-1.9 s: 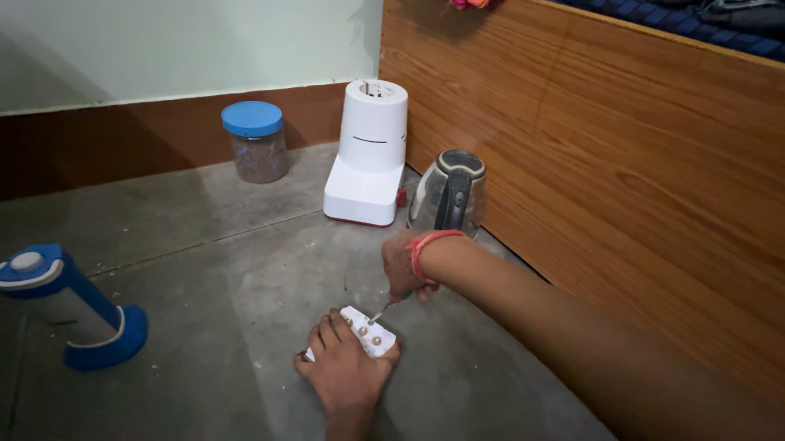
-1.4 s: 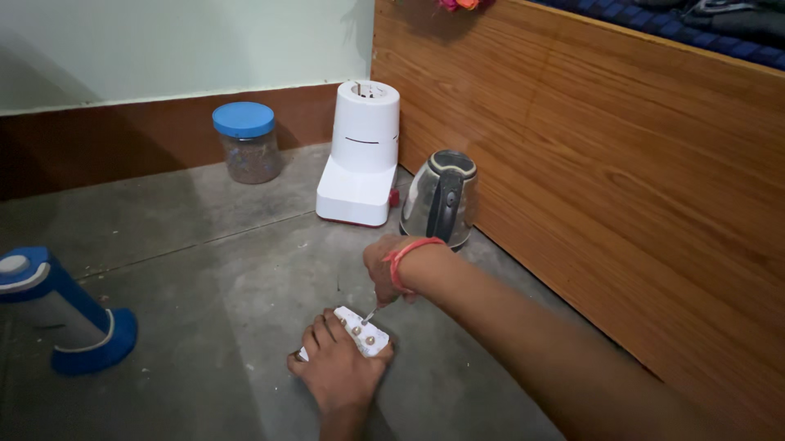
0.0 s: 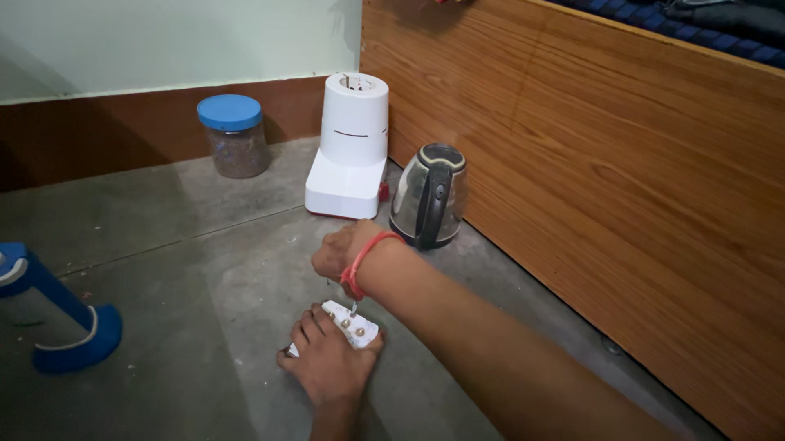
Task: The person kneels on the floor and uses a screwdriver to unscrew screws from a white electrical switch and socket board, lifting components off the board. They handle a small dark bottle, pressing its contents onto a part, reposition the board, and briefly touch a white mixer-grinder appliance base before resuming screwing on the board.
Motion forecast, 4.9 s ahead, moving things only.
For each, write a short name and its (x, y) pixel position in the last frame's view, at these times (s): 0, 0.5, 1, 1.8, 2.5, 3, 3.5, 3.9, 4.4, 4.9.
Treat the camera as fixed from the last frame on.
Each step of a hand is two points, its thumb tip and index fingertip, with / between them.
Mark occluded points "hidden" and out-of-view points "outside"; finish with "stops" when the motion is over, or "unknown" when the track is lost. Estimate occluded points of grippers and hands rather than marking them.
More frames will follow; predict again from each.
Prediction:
green-handled screwdriver: (353, 301) (377, 280) (356, 303) (355, 269) (349, 281) (354, 294) (363, 301) (363, 302) (357, 308) (364, 308)
right hand: (362, 286)/(348, 275) (365, 207)/(367, 235) (360, 218)/(361, 255) (331, 193)/(344, 227) (306, 218)/(310, 251) (339, 281)/(349, 259) (376, 293)/(381, 277) (369, 280)/(353, 278) (365, 280)/(359, 278) (375, 307)/(380, 282)

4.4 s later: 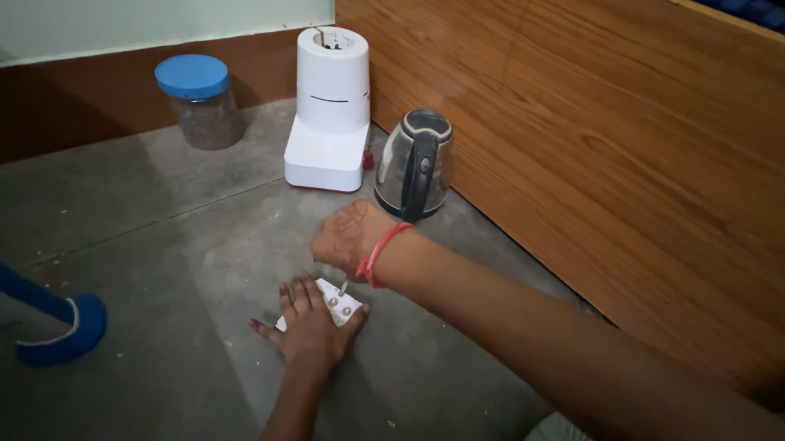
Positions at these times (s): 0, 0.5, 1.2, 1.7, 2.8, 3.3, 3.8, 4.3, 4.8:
green-handled screwdriver: (346, 282) (352, 280) (339, 269) (338, 277) (338, 277) (338, 274) (336, 275) (343, 274) (380, 255)
left hand: (366, 310)/(302, 277) (367, 310)/(303, 277) (345, 285)/(343, 284) (332, 280)/(329, 279) (336, 280)/(327, 273) (332, 277)/(332, 259) (326, 280)/(321, 275) (333, 297)/(321, 277) (323, 290)/(320, 293)
right hand: (352, 255)/(346, 253) (363, 280)/(367, 255) (336, 272)/(346, 239) (336, 275)/(340, 251) (328, 260)/(335, 233) (336, 253)/(336, 228) (328, 253)/(331, 228) (336, 255)/(336, 234) (380, 233)/(377, 221)

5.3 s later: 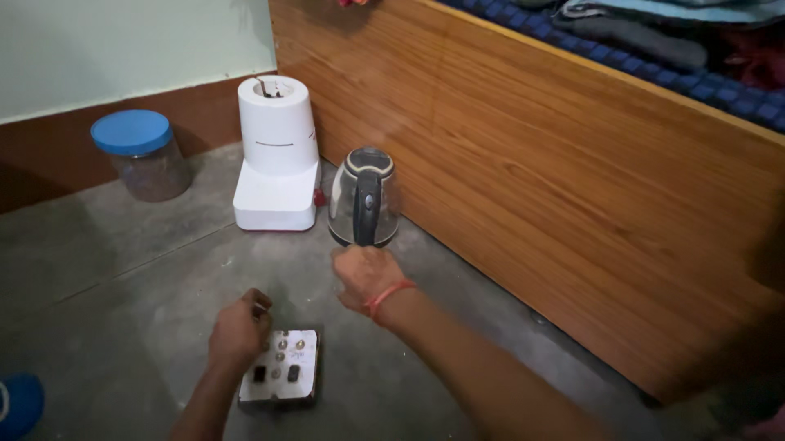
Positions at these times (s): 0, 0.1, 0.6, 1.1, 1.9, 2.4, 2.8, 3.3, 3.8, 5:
green-handled screwdriver: (332, 276) (333, 272) (316, 293) (325, 316) stops
white switch and socket plate: (281, 364) (281, 364) (281, 364) (281, 364) (286, 360) (282, 359) (284, 354) (285, 334) (276, 319) (304, 322)
left hand: (266, 318)/(266, 306) (266, 316)/(264, 302) (272, 323)/(263, 314) (267, 329)/(261, 325) (273, 351)/(273, 329) (263, 346)/(265, 327) (256, 345)/(253, 328) (274, 340)/(262, 297) (244, 337)/(239, 309) (271, 340)/(267, 314)
right hand: (344, 291)/(346, 271) (344, 285)/(349, 269) (360, 325)/(361, 308) (320, 333)/(327, 327) (318, 391)/(318, 328) (311, 385)/(323, 313) (301, 384)/(332, 325) (305, 361)/(338, 308) (284, 340)/(290, 327) (317, 342)/(321, 333)

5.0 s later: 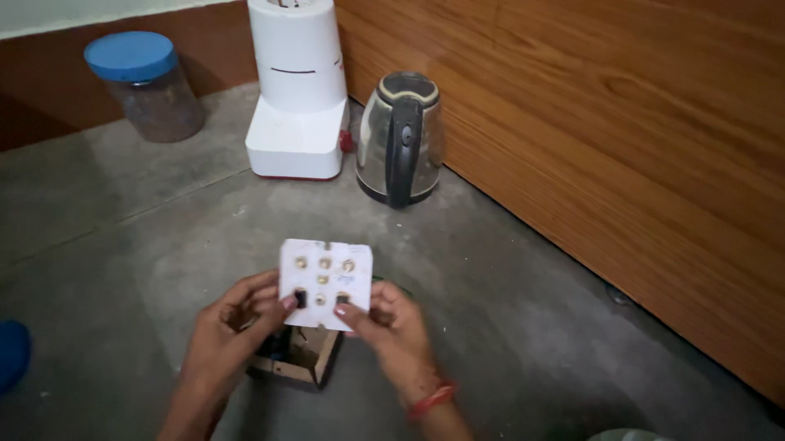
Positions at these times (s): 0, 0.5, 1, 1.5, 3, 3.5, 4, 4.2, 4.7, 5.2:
white switch and socket plate: (325, 284) (377, 270) (383, 281) (389, 291) (395, 287) stops
small dark bottle with blue cap: (280, 344) (278, 325) (277, 309) (262, 294) (279, 299) (272, 310) (295, 294) (278, 303) (266, 291) (268, 276)
left hand: (289, 303)/(287, 274) (285, 339)/(270, 331) (276, 324)/(265, 302) (248, 291)/(258, 288) (270, 290)/(274, 273) (263, 293)/(279, 293) (276, 296)/(303, 269) (255, 283)/(274, 255) (259, 303)/(258, 270) (269, 299)/(252, 271)
right hand: (341, 308)/(347, 298) (396, 286)/(392, 281) (408, 285)/(417, 274) (402, 283)/(419, 262) (311, 316)/(313, 308) (299, 339)/(293, 319) (332, 309)/(323, 325) (315, 295)/(317, 297) (292, 292)/(302, 287) (298, 297)/(288, 319)

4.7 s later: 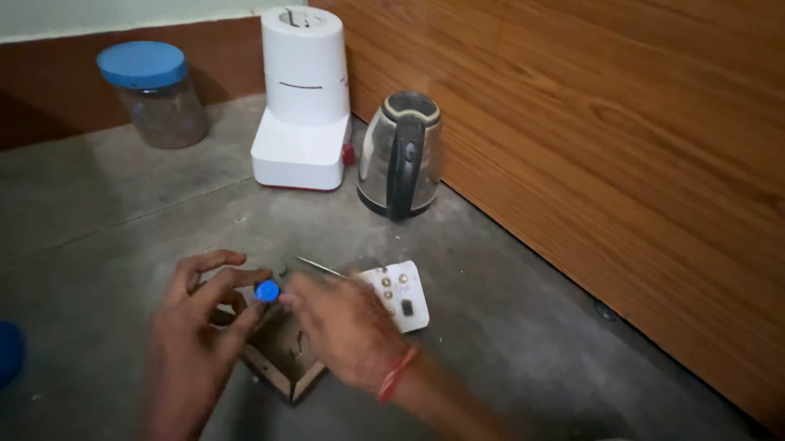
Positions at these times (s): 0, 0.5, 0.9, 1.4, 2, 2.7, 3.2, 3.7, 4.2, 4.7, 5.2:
white switch and socket plate: (395, 296) (395, 296) (395, 296) (395, 296) (395, 296) (395, 296) (395, 296) (395, 296) (390, 302) (388, 301) (377, 306)
brown wooden switchboard box: (288, 352) (288, 352) (288, 352) (288, 352) (288, 352) (288, 352) (288, 352) (288, 352) (305, 343) (294, 345) (302, 345)
small dark bottle with blue cap: (266, 298) (272, 284) (269, 314) (279, 324) (288, 324) (292, 331) (296, 329) (292, 328) (295, 324) (301, 338) (301, 338)
left hand: (257, 310)/(257, 277) (267, 306)/(253, 278) (280, 320)/(270, 283) (284, 334)/(289, 284) (293, 338)/(292, 288) (296, 348)/(301, 295) (301, 350)/(304, 297) (297, 346)/(298, 290) (291, 329)/(289, 309) (263, 311)/(262, 305) (258, 341)/(255, 311)
right hand: (291, 299)/(301, 295) (296, 305)/(285, 327) (313, 325)/(317, 318) (320, 333)/(324, 324) (324, 327)/(340, 305) (327, 328)/(322, 313) (331, 331)/(327, 313) (324, 342)/(313, 317) (408, 301)/(436, 274) (416, 298)/(412, 295) (413, 298)/(402, 298)

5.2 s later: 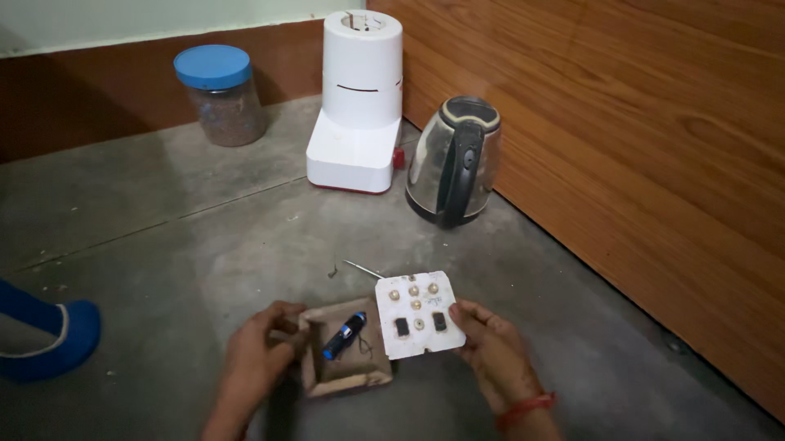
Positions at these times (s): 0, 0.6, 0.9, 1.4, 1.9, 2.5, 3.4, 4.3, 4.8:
white switch and socket plate: (420, 314) (423, 316) (400, 327) (369, 347) (362, 341) (359, 341) (355, 336) (396, 312) (364, 335)
brown wooden switchboard box: (345, 347) (348, 343) (343, 348) (333, 378) (343, 387) (343, 387) (353, 383) (358, 350) (339, 369)
left hand: (300, 337)/(298, 308) (309, 342)/(302, 314) (311, 334)/(304, 310) (324, 328)/(321, 319) (318, 313)/(321, 315) (316, 313)/(316, 312) (298, 293)/(303, 323) (356, 366)/(318, 308) (302, 298)/(313, 314)
right hand: (456, 308)/(444, 307) (460, 310)/(449, 306) (438, 318)/(430, 311) (401, 326)/(392, 313) (396, 324)/(394, 313) (394, 335)/(399, 319) (328, 386)/(392, 325) (435, 315)/(414, 318) (356, 380)/(394, 321)

